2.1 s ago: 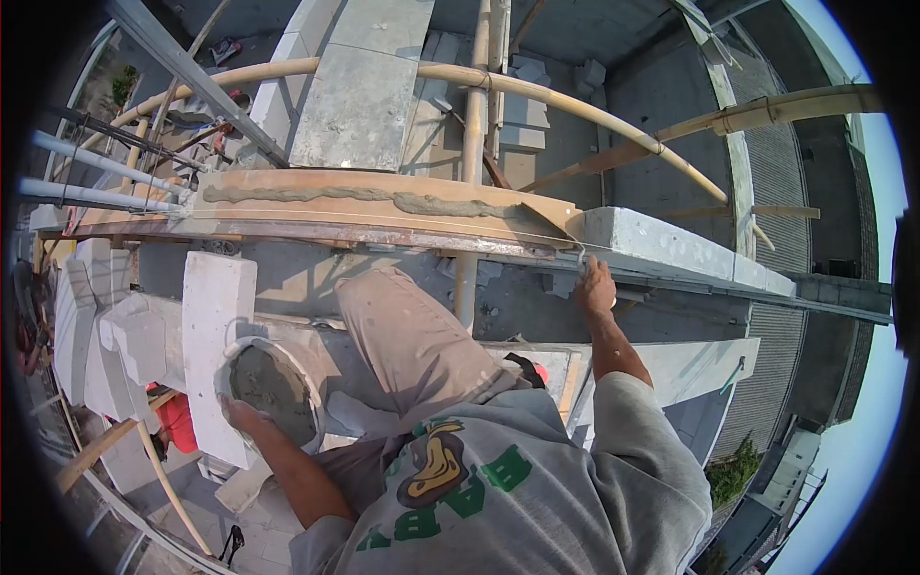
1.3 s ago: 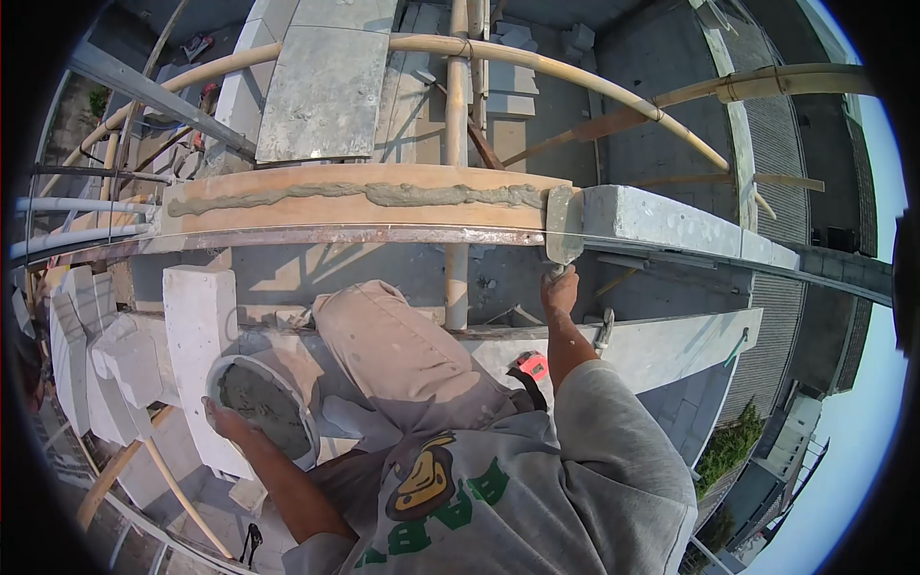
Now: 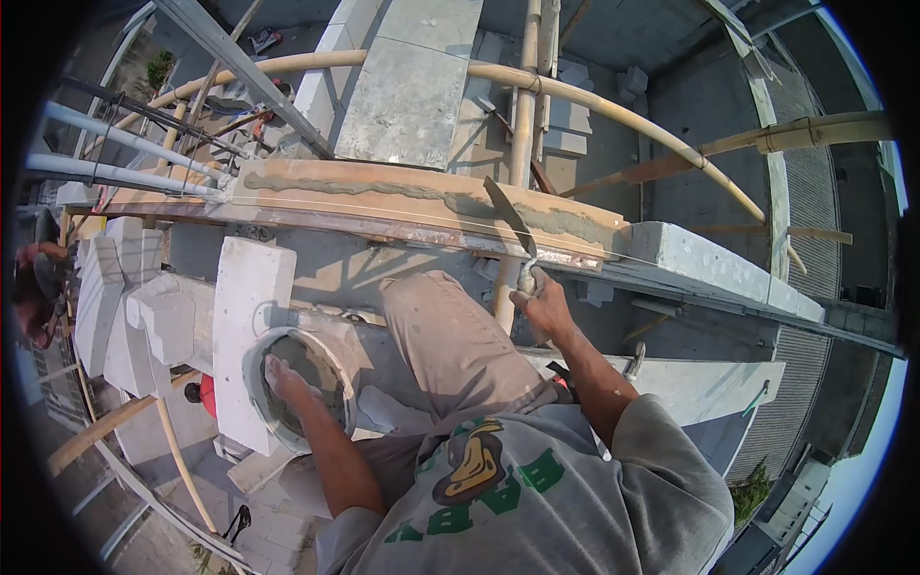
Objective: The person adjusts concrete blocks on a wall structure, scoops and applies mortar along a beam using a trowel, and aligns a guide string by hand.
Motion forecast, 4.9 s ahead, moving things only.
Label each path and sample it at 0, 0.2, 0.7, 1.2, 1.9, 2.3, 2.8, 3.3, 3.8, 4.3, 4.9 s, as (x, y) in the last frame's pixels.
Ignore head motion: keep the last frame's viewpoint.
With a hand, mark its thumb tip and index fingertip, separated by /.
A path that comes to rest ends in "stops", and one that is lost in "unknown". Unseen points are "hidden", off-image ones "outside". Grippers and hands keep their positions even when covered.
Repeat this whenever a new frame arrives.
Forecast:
metal trowel with wooden handle: (517, 236) (476, 226) (535, 251) (611, 270) (500, 245) (357, 229) (259, 208) (333, 212) (528, 251) (613, 292) (476, 274)
left hand: (273, 361)/(268, 356) (273, 364)/(266, 360) (284, 347)/(278, 344) (273, 343)/(269, 344) (242, 377)/(239, 371) (228, 409)/(227, 399) (219, 413)/(217, 403) (232, 391)/(229, 382) (257, 359)/(253, 350) (263, 360)/(258, 349) (221, 384)/(221, 378)
right hand: (515, 295)/(525, 280) (472, 270)/(478, 267) (537, 291)/(540, 297) (603, 293)/(598, 301) (503, 275)/(498, 287) (360, 253)/(367, 268) (260, 231)/(270, 229) (337, 247)/(351, 235) (539, 288)/(553, 292) (612, 316)/(609, 327) (501, 328)/(516, 316)

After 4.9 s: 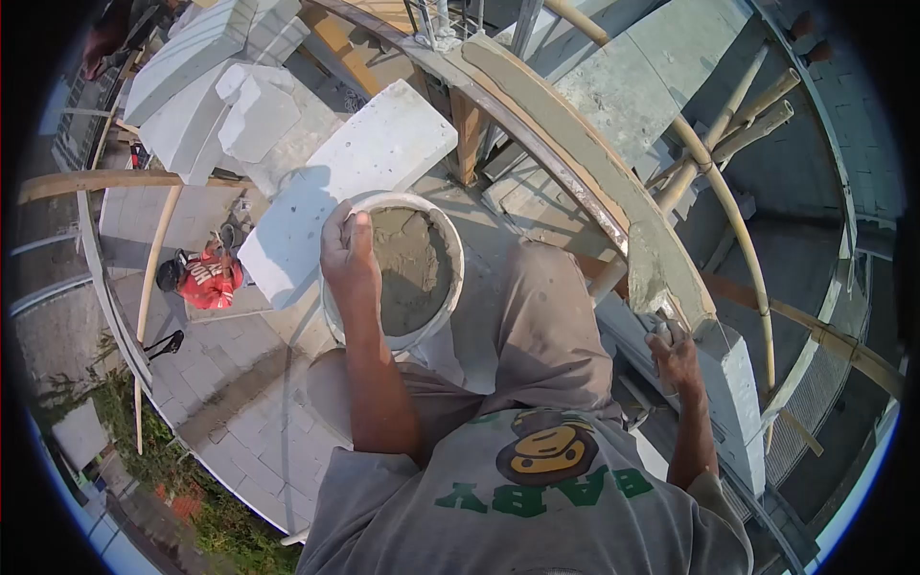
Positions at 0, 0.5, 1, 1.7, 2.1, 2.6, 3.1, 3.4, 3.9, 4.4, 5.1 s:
metal trowel with wooden handle: (650, 285) (428, 261) (419, 308) (581, 365) (667, 359) (675, 372) (680, 397) (655, 411) (677, 367) (683, 381) (577, 386)
left hand: (361, 214)/(347, 207) (306, 248)/(315, 244) (332, 321)/(343, 316) (450, 339)/(440, 333) (527, 353)/(506, 345) (604, 390)/(588, 385) (572, 394)/(555, 393) (560, 408)/(547, 405) (507, 393)/(502, 396) (536, 419)/(528, 420) (535, 422)/(526, 419)
right hand: (646, 337)/(652, 335) (439, 278)/(444, 268) (440, 337)/(452, 315) (611, 416)/(616, 410) (688, 384)/(680, 386) (708, 401)/(699, 404) (711, 423)/(700, 427) (687, 439)/(679, 442) (699, 387)/(690, 392) (705, 409)/(696, 410) (629, 429)/(631, 419)

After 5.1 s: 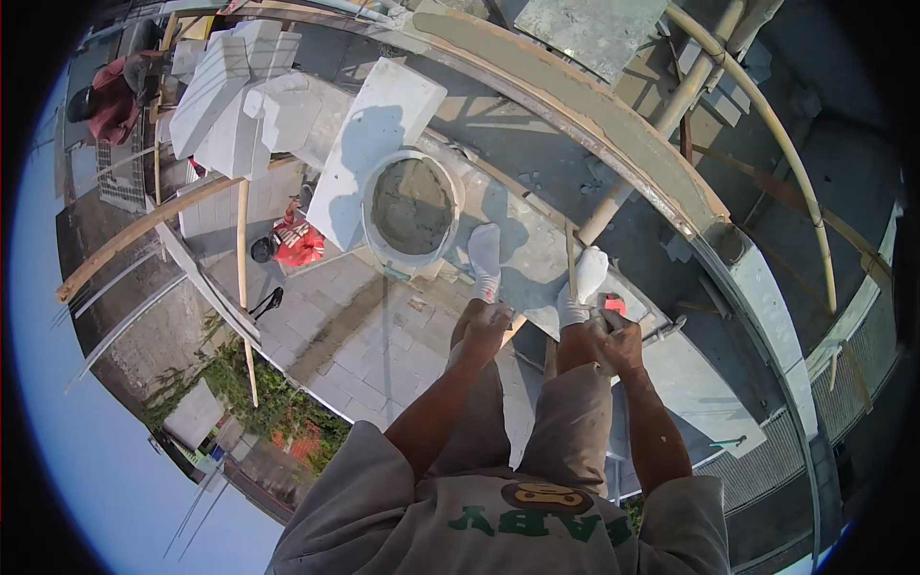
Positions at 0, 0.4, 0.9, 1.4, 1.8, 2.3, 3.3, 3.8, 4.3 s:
metal trowel with wooden handle: (575, 285) (432, 246) (418, 220) stops
left hand: (508, 313)/(507, 311) (425, 314)/(429, 312) (409, 301)/(407, 290) (405, 330)/(412, 342) (417, 377)/(428, 378) (391, 377)/(390, 378) (318, 323)/(324, 315) (313, 321)/(323, 316) (377, 320)/(382, 299)
right hand: (593, 326)/(601, 317) (437, 279)/(449, 264) (587, 339)/(601, 335) (481, 360)/(493, 347) (582, 377)/(593, 377) (504, 383)/(516, 374) (509, 413)/(523, 399) (573, 411)/(578, 400) (628, 431)/(627, 420)

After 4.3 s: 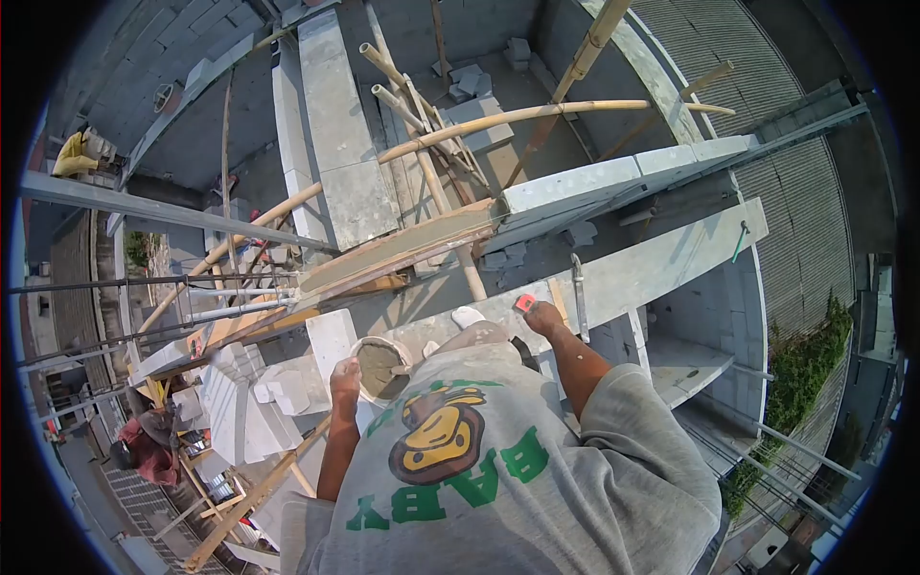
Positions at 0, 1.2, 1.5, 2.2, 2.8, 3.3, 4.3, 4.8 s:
left hand: (355, 359)/(356, 360) (416, 438)/(426, 437) (390, 445)/(401, 445) (390, 457)/(391, 461) (354, 488)/(360, 491) (372, 473)/(373, 472) (408, 463)/(418, 462) (405, 460)/(406, 456)
right hand: (528, 315)/(532, 315) (414, 305)/(419, 296) (417, 303)/(426, 296) (376, 328)/(384, 321) (383, 328)/(390, 319) (400, 322)/(410, 308) (397, 324)/(401, 319) (398, 328)/(403, 321)

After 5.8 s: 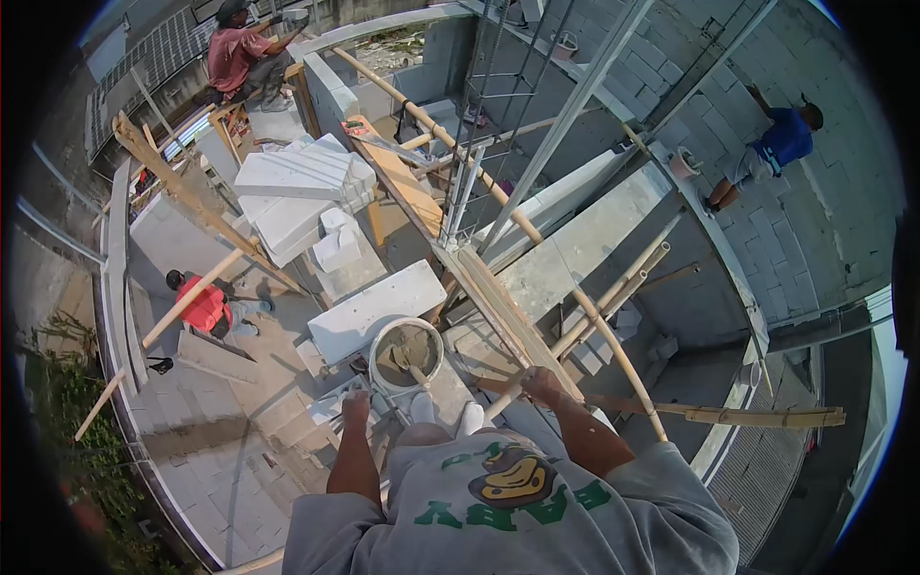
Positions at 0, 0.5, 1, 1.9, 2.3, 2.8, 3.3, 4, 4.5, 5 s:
left hand: (361, 391)/(364, 394) (377, 377)/(378, 380) (404, 377)/(401, 374) (402, 389)/(399, 383) (412, 386)/(403, 390) (404, 379)/(398, 382) (410, 385)/(402, 385) (399, 391)/(400, 387) stops
right hand: (521, 380)/(527, 379) (543, 404)/(545, 400) (559, 408)/(558, 410) (556, 407)/(554, 407) (558, 410)/(556, 408) (556, 408)/(555, 410) (560, 411)/(560, 410) (561, 413)/(561, 407) (559, 411)/(559, 406) (552, 412)/(553, 406)

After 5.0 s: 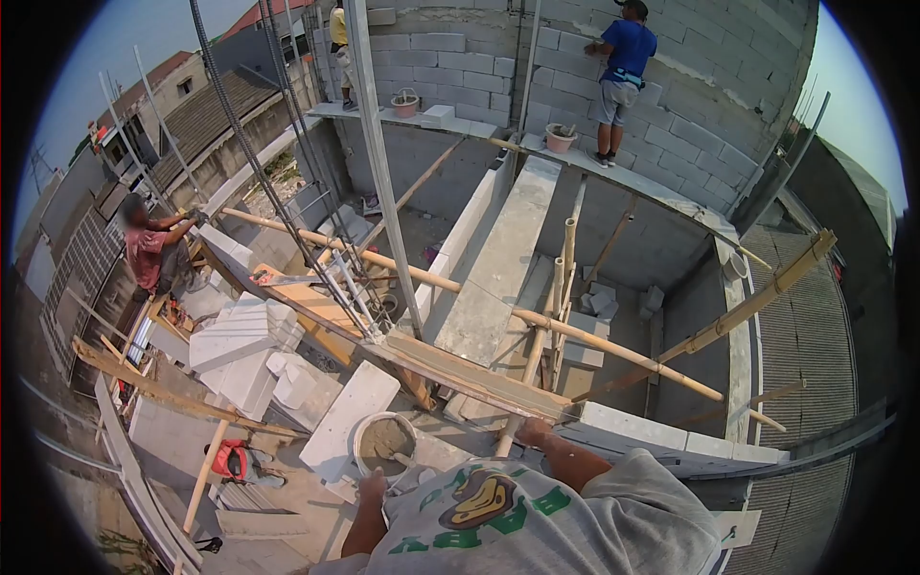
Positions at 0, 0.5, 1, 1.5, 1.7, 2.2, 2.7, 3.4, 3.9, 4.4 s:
left hand: (379, 475)/(378, 472) (381, 479)/(380, 475) (380, 479)/(377, 476) (379, 472)/(380, 475) (382, 475)/(382, 472) (383, 478)/(382, 473) (386, 482)/(384, 481) (387, 477)/(385, 476) (397, 490)/(392, 488) (386, 491)/(388, 500)

